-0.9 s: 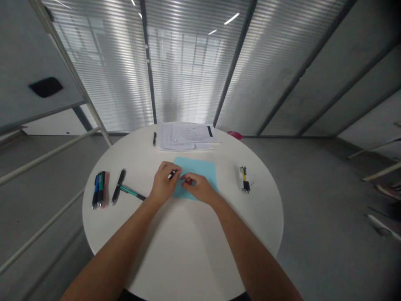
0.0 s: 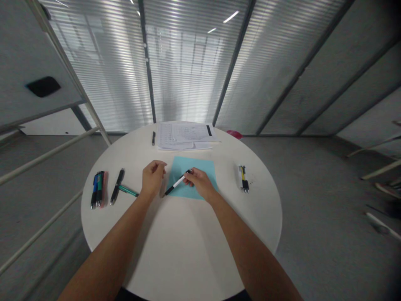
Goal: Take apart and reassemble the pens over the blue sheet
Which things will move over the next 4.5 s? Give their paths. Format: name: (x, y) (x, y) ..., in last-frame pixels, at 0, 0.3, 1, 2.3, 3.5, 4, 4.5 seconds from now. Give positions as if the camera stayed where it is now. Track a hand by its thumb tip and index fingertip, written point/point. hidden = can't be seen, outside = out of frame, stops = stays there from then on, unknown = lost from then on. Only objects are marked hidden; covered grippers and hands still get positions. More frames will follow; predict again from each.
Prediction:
white pen with black grip: (178, 182) (180, 180) (189, 166) (186, 165) stops
left hand: (164, 164)/(167, 166) (165, 165)/(168, 169) (173, 167)/(173, 167) (170, 165)/(170, 165) stops
right hand: (184, 174)/(186, 178) (190, 171)/(190, 174) (201, 164)/(201, 165) (203, 161)/(204, 169) stops

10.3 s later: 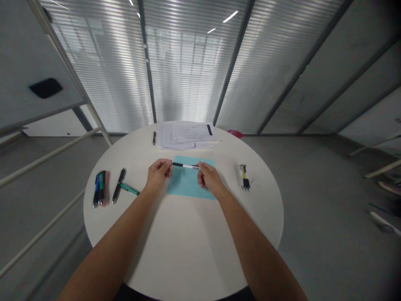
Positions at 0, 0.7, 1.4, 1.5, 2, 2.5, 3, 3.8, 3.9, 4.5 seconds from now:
white pen with black grip: (187, 166) (187, 166) (192, 169) (193, 169) (199, 167) (198, 168) (197, 168) (195, 172) (196, 171) (208, 164)
thin ink refill: hidden hidden (174, 164) (176, 164) (182, 161) (181, 163) (181, 164) (178, 171) (179, 170) (184, 169)
small pen tip cone: hidden hidden (167, 162) (167, 162) (174, 172) hidden hidden hidden hidden hidden
left hand: (171, 162)/(171, 163) (171, 162)/(170, 163) (166, 159)/(166, 163) (166, 158)/(166, 162) (176, 172)/(176, 173) (179, 174)/(179, 169) (181, 178)/(180, 174) (180, 172)/(181, 171) stops
right hand: (199, 164)/(196, 165) (199, 165)/(194, 165) (198, 168)/(198, 166) (199, 168)/(199, 166) (205, 166)/(205, 165) (204, 166)/(203, 165) (203, 167)/(203, 165) (201, 168)/(201, 167) (203, 167)/(203, 164) (215, 158)/(217, 159)

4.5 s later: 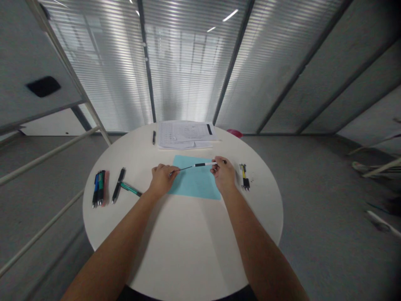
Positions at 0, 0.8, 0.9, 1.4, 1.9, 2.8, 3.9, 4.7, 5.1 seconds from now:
white pen with black grip: (209, 164) (207, 166) (208, 166) (212, 166) (212, 167) (212, 169) (201, 166) (198, 169) (198, 168)
left hand: (179, 172)/(181, 171) (177, 172)/(179, 172) (177, 172)/(179, 172) (176, 171)/(178, 171) (175, 171)/(177, 170) (177, 171)/(178, 170) (164, 159)/(170, 161) (153, 161)/(155, 161) (158, 163)/(162, 163)

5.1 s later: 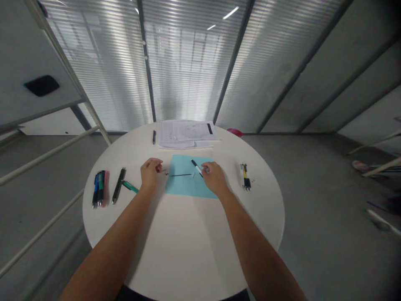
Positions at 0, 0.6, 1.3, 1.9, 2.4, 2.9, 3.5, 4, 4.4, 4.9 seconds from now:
small white pen plunger: (193, 175) (192, 174) (197, 169) (189, 173) (185, 173) (186, 172) (181, 170) (180, 170) (177, 169) (177, 167)
left hand: (158, 163)/(162, 163) (167, 166)/(171, 166) (168, 167)/(172, 167) (181, 174)/(182, 170) (185, 176)/(185, 174) (181, 173)/(182, 172) (179, 171)/(181, 171) (177, 171)/(179, 170) (175, 170)/(177, 169) (175, 168)/(176, 168)
right hand: (205, 170)/(201, 166) (193, 176)/(191, 173) (198, 169)/(197, 169) (190, 169)/(189, 173) (188, 169)/(188, 172) (192, 168)/(191, 171) (200, 171)/(198, 167) (202, 172)/(199, 168) stops

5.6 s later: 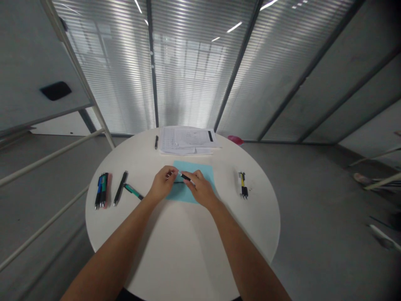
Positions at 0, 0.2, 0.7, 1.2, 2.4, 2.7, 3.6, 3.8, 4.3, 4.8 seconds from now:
thin ink refill: (179, 182) (179, 182) (179, 182) (179, 182) (181, 180) (181, 178) (170, 166) stops
left hand: (177, 172)/(178, 172) (179, 174)/(180, 174) (180, 174)/(181, 174) (183, 176)/(185, 175) (172, 174)/(176, 172) stops
right hand: (187, 181)/(183, 172) (187, 180)/(182, 171) (187, 181)/(182, 173) (186, 180)/(181, 178) (191, 182)/(192, 180) (192, 181)/(193, 181) (187, 178)/(184, 175) (187, 178)/(183, 174) stops

